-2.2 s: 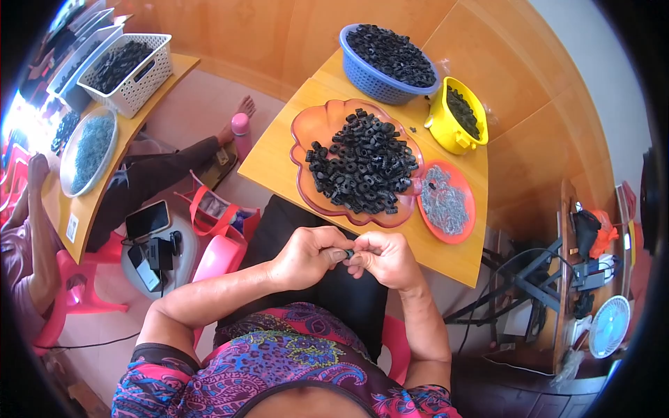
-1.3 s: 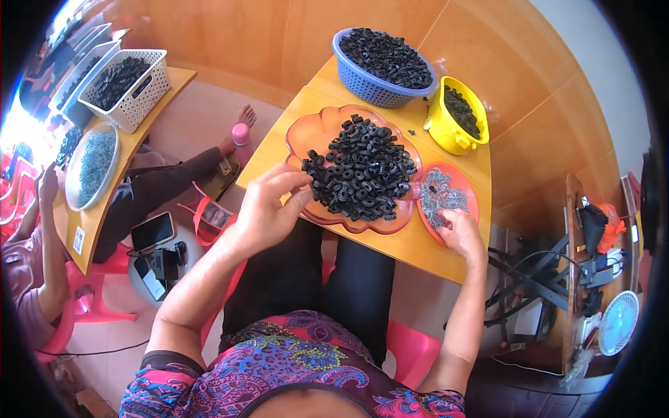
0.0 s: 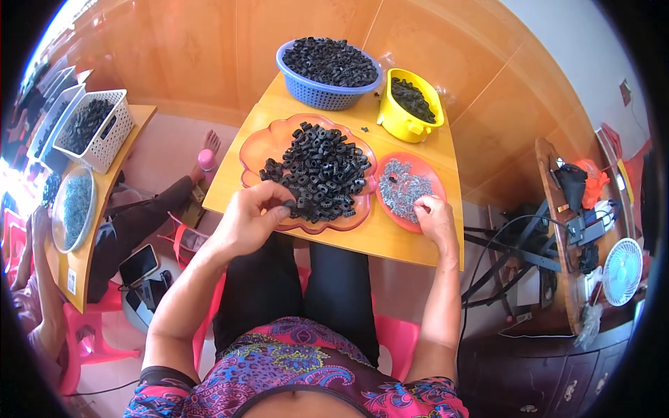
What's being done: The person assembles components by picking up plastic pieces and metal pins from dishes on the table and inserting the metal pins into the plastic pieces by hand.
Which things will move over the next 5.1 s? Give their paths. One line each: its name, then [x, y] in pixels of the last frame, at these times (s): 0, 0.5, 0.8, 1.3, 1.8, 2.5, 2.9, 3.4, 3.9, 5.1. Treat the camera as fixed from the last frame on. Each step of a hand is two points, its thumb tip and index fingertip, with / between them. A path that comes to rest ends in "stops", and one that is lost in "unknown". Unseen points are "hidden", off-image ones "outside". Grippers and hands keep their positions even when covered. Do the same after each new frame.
black plastic piece: [290, 205] [299, 231] [297, 231] [309, 242] [327, 268] [310, 248] [312, 247] [311, 253] [310, 252] hidden
small metal pin: hidden [347, 232] [307, 246] [308, 252] hidden hidden hidden hidden hidden hidden
black plastic piece: hidden hidden hidden hidden hidden [333, 226] [319, 247] [318, 251] [316, 254] hidden
left hand: [286, 212]/[290, 203] [294, 233]/[300, 225] [291, 230]/[295, 225] [307, 242]/[308, 236] [322, 264]/[325, 262] [306, 245]/[308, 242] [308, 248]/[311, 242] [311, 259]/[314, 253] [312, 256]/[313, 251] [309, 247]/[308, 225]
right hand: [419, 208]/[418, 205] [357, 235]/[359, 233] [313, 251]/[317, 248] [320, 250]/[328, 237] [291, 211]/[293, 202] [334, 226]/[334, 222] [326, 250]/[322, 244] [323, 258]/[323, 248] [321, 258]/[319, 253] [436, 100]/[429, 103]

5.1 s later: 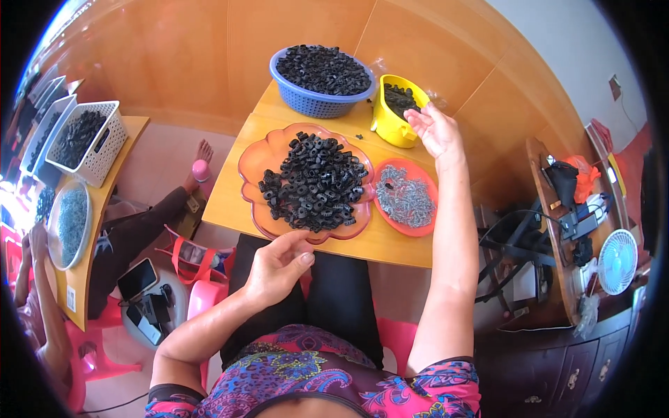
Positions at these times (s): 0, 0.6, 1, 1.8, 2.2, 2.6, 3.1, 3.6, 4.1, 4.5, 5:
black plastic piece: hidden hidden hidden hidden [317, 231] [312, 258] [302, 275] [300, 270] stops
small metal pin: hidden hidden hidden [374, 218] [337, 238] [322, 262] hidden hidden hidden hidden hidden
left hand: [311, 257]/[308, 234] [314, 268]/[314, 258] [280, 215]/[284, 206] [295, 216]/[296, 208] [314, 238]/[318, 229] [309, 267]/[314, 254] [304, 281]/[306, 272] [301, 276]/[301, 269] stops
right hand: [427, 105]/[420, 108] [407, 207]/[407, 201] [425, 202]/[423, 196] [379, 224]/[376, 218] [349, 244]/[346, 235] [326, 267]/[326, 261] [314, 218]/[311, 212] [302, 211]/[298, 202] [324, 268]/[321, 263] [320, 272]/[317, 269] [315, 270]/[312, 267]

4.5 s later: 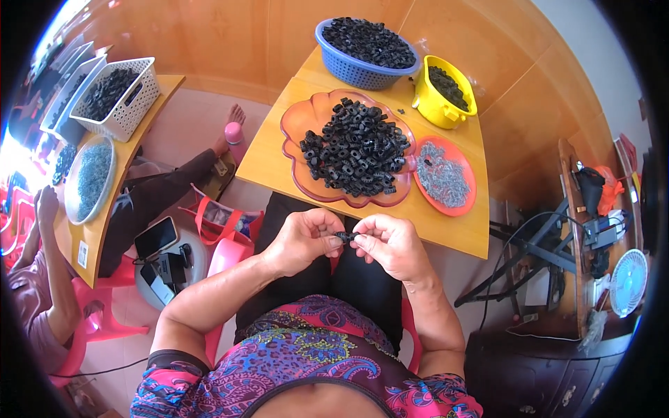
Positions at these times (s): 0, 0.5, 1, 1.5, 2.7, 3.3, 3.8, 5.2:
left hand: [342, 240]/[341, 236] [338, 239]/[341, 235] [336, 242]/[339, 240] [341, 253]/[345, 247] [342, 250]/[343, 241] [309, 164]/[316, 158] [328, 169]/[329, 165] [341, 233]/[350, 235]
right hand: [358, 238]/[355, 235] [354, 236]/[350, 233] [348, 242]/[347, 239] [349, 253]/[351, 249] [449, 189]/[449, 180] [451, 194]/[451, 182] [449, 186]/[448, 184] [350, 245]/[351, 232]

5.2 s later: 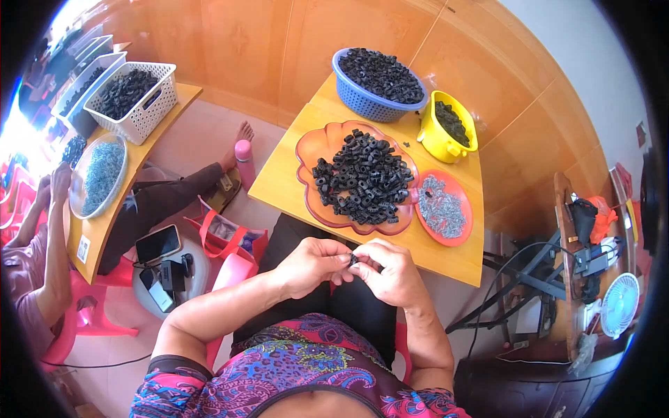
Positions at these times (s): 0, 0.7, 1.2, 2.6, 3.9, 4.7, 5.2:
black plastic piece: hidden hidden [362, 239] [353, 270] hidden hidden hidden
left hand: [347, 257]/[355, 259] [344, 256]/[349, 253] [340, 250]/[347, 248] [344, 267]/[348, 265] [348, 271]/[351, 261] [331, 198]/[339, 195] [349, 248]/[353, 239]
right hand: [355, 268]/[357, 256] [342, 211]/[333, 206] [363, 237]/[363, 235] [358, 271]/[358, 268] [448, 221]/[441, 213] [445, 215]/[444, 211] [417, 227]/[412, 224]

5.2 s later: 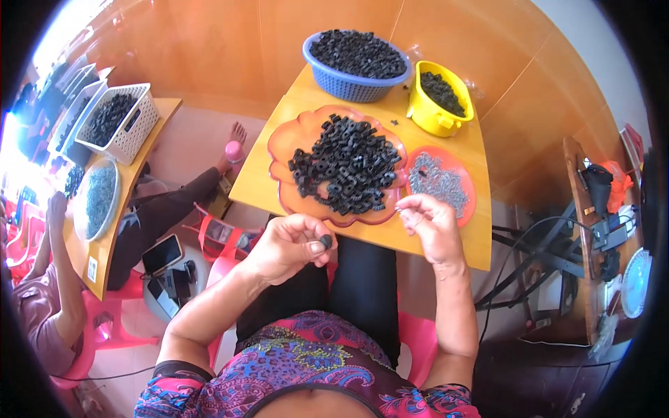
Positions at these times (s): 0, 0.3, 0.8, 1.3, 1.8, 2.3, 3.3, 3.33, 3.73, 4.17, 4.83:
black plastic piece: [326, 241] [325, 246] [327, 248] [334, 254] [331, 254] [327, 253] [336, 257] [337, 257] [331, 254] [326, 246] [331, 258]
small metal pin: [398, 211] [344, 248] [334, 255] hidden hidden hidden hidden hidden hidden hidden hidden
black plastic piece: hidden hidden hidden hidden hidden hidden [340, 261] [341, 260] [336, 256] [332, 250] [336, 261]
left hand: [322, 244]/[326, 234] [321, 249]/[331, 235] [321, 246]/[325, 241] [330, 256]/[331, 249] [325, 251]/[332, 246] [319, 250]/[331, 244] [330, 254]/[338, 252] [330, 254]/[338, 252] [331, 255]/[336, 251] [326, 249]/[331, 245] [331, 261]/[337, 257]
right hand: [404, 213]/[398, 210] [350, 254]/[346, 250] [342, 260]/[341, 251] [337, 261]/[343, 252] [322, 199]/[327, 197] [328, 194]/[329, 191] [346, 265]/[348, 261] [346, 265]/[347, 261] [343, 260]/[345, 256] [339, 255]/[340, 250] [342, 264]/[342, 257]

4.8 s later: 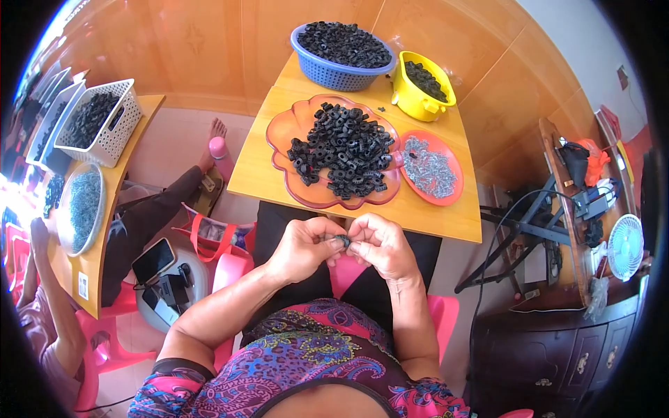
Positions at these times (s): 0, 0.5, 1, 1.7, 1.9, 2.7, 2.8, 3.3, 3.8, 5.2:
small metal pin: hidden hidden hidden hidden hidden hidden hidden hidden [412, 179] [353, 204]
left hand: [342, 243]/[347, 239] [343, 249]/[347, 249] [350, 252]/[353, 252] [341, 247]/[341, 231] [343, 252]/[343, 239] [305, 182]/[310, 168] [305, 174]/[308, 161] [305, 159]/[309, 153] [315, 168]/[319, 162] [342, 208]/[345, 200]
right hand: [354, 244]/[353, 238] [351, 261]/[352, 240] [355, 255]/[353, 240] [426, 122]/[425, 125] [427, 159]/[424, 151] [438, 168]/[435, 162] [437, 168]/[434, 163] [427, 169]/[425, 169] [418, 180]/[414, 176] [355, 207]/[362, 196]

